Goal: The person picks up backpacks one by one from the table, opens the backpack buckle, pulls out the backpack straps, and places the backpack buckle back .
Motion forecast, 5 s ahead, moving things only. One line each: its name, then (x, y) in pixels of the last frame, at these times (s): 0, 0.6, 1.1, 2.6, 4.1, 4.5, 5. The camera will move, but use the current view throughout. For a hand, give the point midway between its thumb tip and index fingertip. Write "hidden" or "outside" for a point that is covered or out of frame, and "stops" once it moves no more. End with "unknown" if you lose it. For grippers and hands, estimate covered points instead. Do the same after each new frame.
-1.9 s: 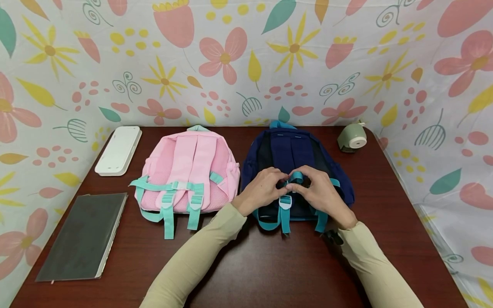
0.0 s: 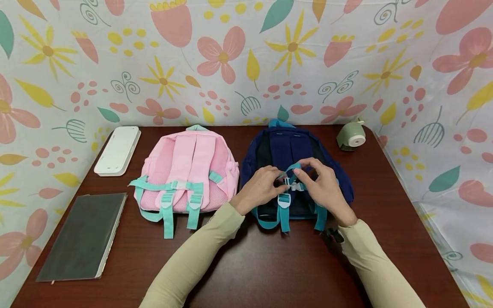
teal chest strap with white buckle of the navy backpack: (288, 180) (290, 178) (290, 175) (289, 169) (286, 165) (285, 165) (279, 165)
left hand: (295, 184) (296, 181) (295, 178) (294, 171) (292, 169) (290, 168) (284, 168)
right hand: (304, 168) (297, 178) (297, 179) (298, 173) (291, 170) (291, 172) (289, 174)

